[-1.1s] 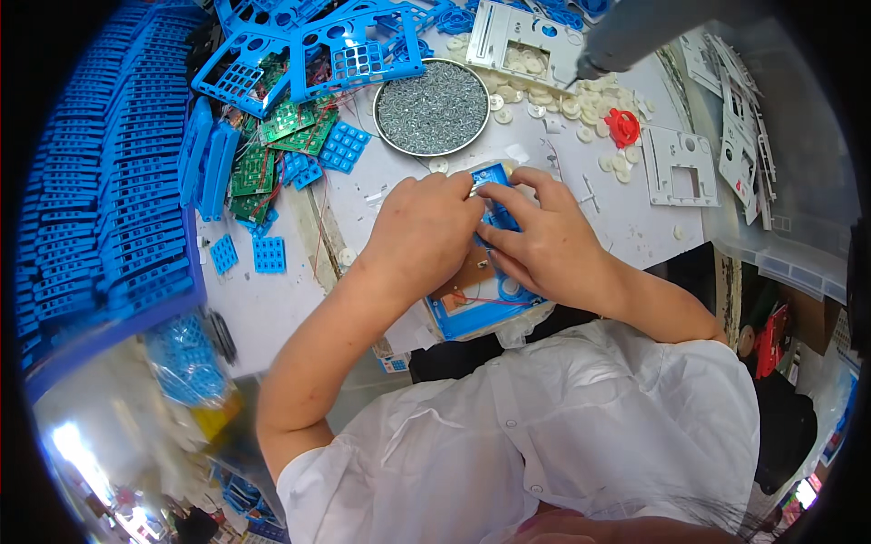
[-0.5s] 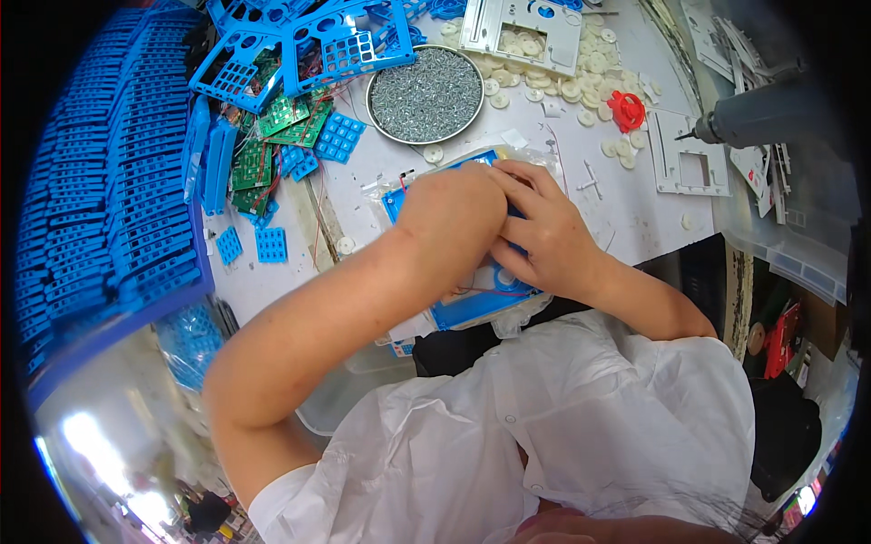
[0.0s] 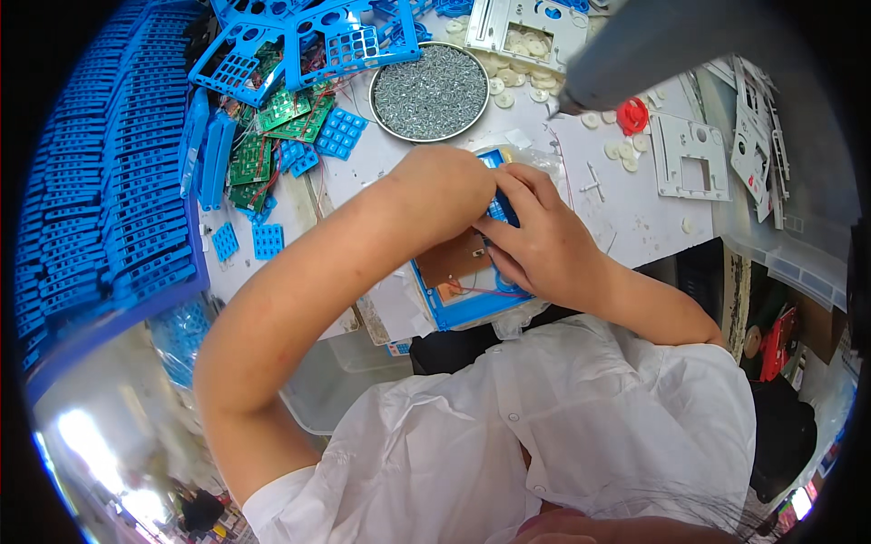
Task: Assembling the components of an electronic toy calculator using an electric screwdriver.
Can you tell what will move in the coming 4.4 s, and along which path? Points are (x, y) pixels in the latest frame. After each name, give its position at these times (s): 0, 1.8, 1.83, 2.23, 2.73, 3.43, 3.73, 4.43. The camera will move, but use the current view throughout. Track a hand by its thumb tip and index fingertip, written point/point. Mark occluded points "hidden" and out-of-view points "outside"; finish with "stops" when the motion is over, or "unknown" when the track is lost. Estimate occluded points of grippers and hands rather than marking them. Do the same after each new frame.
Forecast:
thin purple wire pair: hidden hidden hidden (402, 214) (425, 219) (432, 234) (419, 231) (407, 214)
small black switch with red wires: (407, 172) (407, 172) (407, 172) (407, 172) (407, 172) (406, 173) (408, 172) (408, 190)
left hand: (460, 208)/(456, 203) (433, 214)/(441, 195) (420, 213)/(431, 193) (380, 246)/(384, 225) (399, 248)/(395, 236) (415, 265)/(410, 259) (396, 260)/(388, 258) (412, 208)/(403, 202)
right hand: (500, 246)/(480, 216) (503, 251)/(477, 215) (502, 252)/(476, 215) (501, 247)/(475, 206) (511, 256)/(483, 216) (442, 177)/(416, 163) (423, 177)/(402, 170) (431, 183)/(414, 177)

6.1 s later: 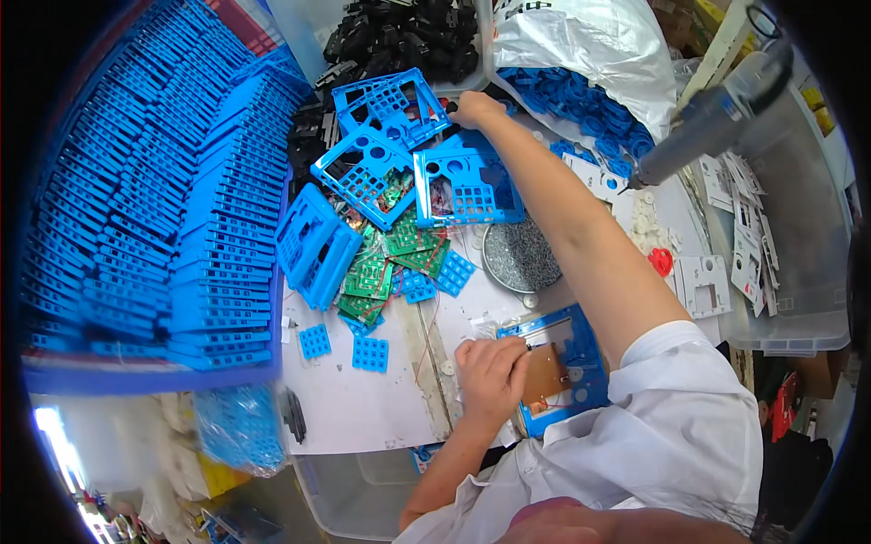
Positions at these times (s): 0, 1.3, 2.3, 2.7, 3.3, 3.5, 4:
left hand: (526, 355)/(524, 349) (500, 362)/(500, 354) (515, 369)/(518, 364) stops
right hand: (454, 116)/(463, 107) (551, 380)/(535, 340) (564, 379)/(547, 354) (567, 383)/(545, 357) stops

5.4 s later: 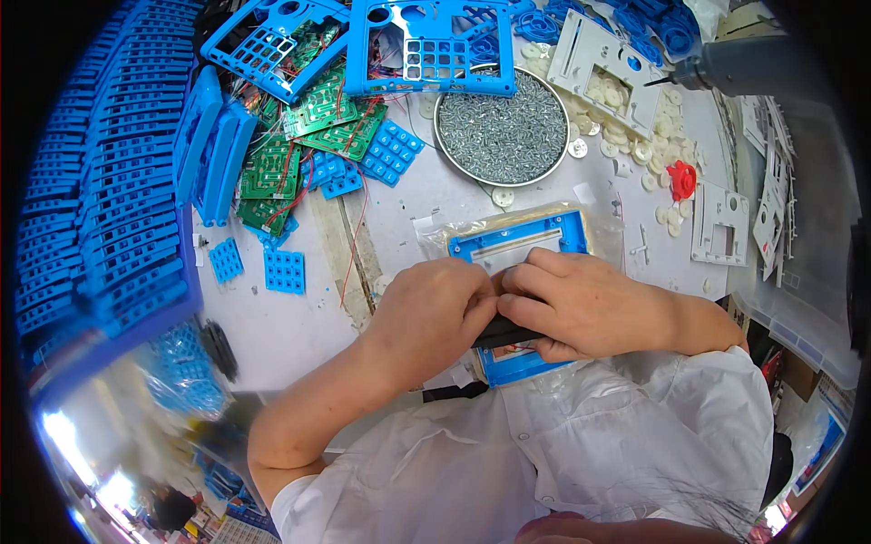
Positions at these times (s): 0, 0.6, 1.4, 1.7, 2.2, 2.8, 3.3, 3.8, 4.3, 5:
left hand: (488, 301)/(480, 299) (492, 309)/(492, 304) (471, 321)/(478, 311) (480, 323)/(481, 315) (478, 320)/(477, 318) (478, 322)/(476, 319) (473, 317)/(472, 309) (469, 312)/(467, 309) (473, 307)/(471, 298) (476, 302)/(472, 306)

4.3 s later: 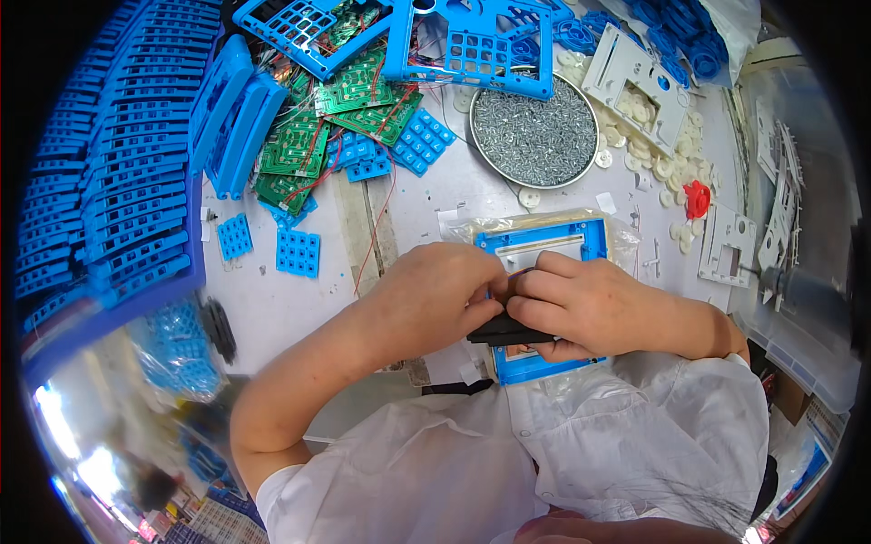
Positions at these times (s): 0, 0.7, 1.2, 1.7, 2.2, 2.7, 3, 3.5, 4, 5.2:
gray electric screwdriver: (815, 281) (815, 281) (815, 281) (815, 281) (815, 281) (815, 281) (815, 281) (815, 281) (817, 247) (743, 423)
black plastic mechanism module: (510, 330) (511, 332) (514, 333) (517, 335) (523, 332) (527, 332) (525, 331) (533, 324) (533, 324) (526, 323)
left hand: (492, 305)/(490, 296) (495, 300)/(490, 304) (498, 302)/(493, 304) (505, 300)/(497, 302) (507, 303)/(497, 311) (505, 304)/(498, 305) (519, 254)/(510, 255) (528, 148)/(531, 149) (552, 133)/(531, 141) (511, 342)/(497, 317)

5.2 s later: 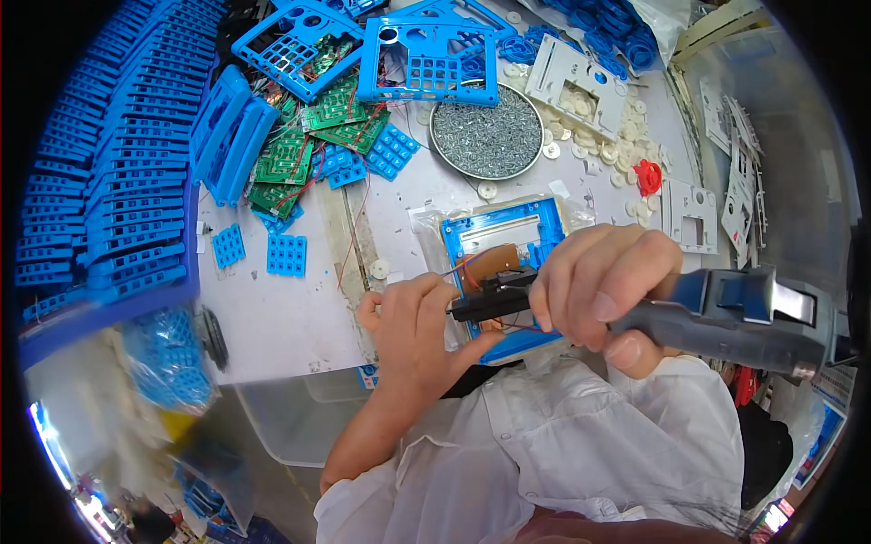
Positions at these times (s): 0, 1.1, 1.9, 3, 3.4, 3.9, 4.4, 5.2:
gray electric screwdriver: (714, 320) (656, 357) (716, 250) (768, 133) (768, 133) (768, 133) (758, 106) (671, 110)
black plastic mechanism module: (495, 299) (490, 301) (511, 294) (510, 240) (499, 233) (499, 229) (535, 217) (535, 217)
left hand: (485, 321)/(465, 291) (490, 328)/(474, 292) (491, 325)/(479, 292) (476, 291)/(457, 253) (484, 292)/(476, 236) (483, 294)/(482, 241) (477, 141)/(472, 140) (486, 135)/(469, 136)
right hand: (609, 376)/(597, 316) (520, 367)/(520, 331) (611, 332)/(587, 175) (543, 257)/(509, 223) (537, 252)/(504, 214) (536, 260)/(515, 213) (719, 105)/(714, 65) (563, 140)/(568, 99)

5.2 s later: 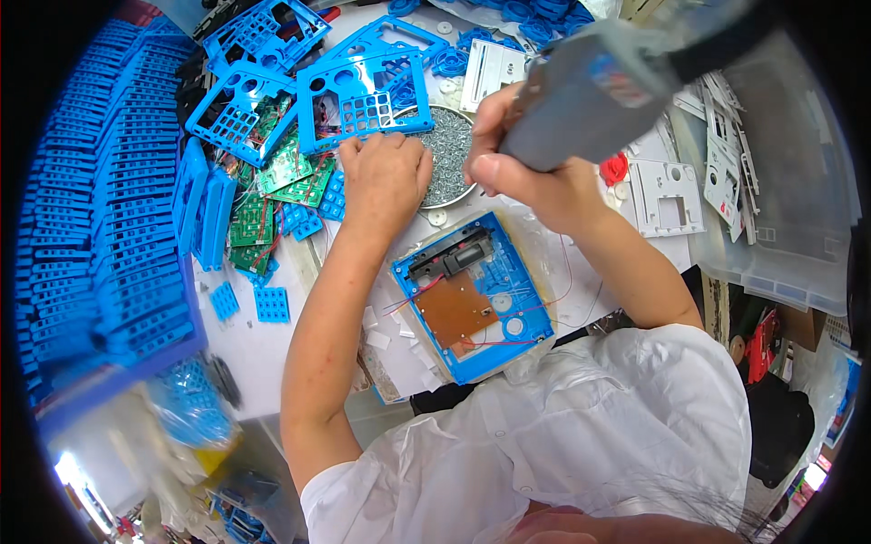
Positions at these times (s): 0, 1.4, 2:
gray electric screwdriver: (585, 102) (604, 171) (557, 127)
left hand: (431, 160)/(416, 164) (472, 267)/(459, 245) (477, 274)/(469, 238)
right hand: (473, 167)/(476, 120) (471, 221)/(479, 180) (463, 209)/(463, 165)

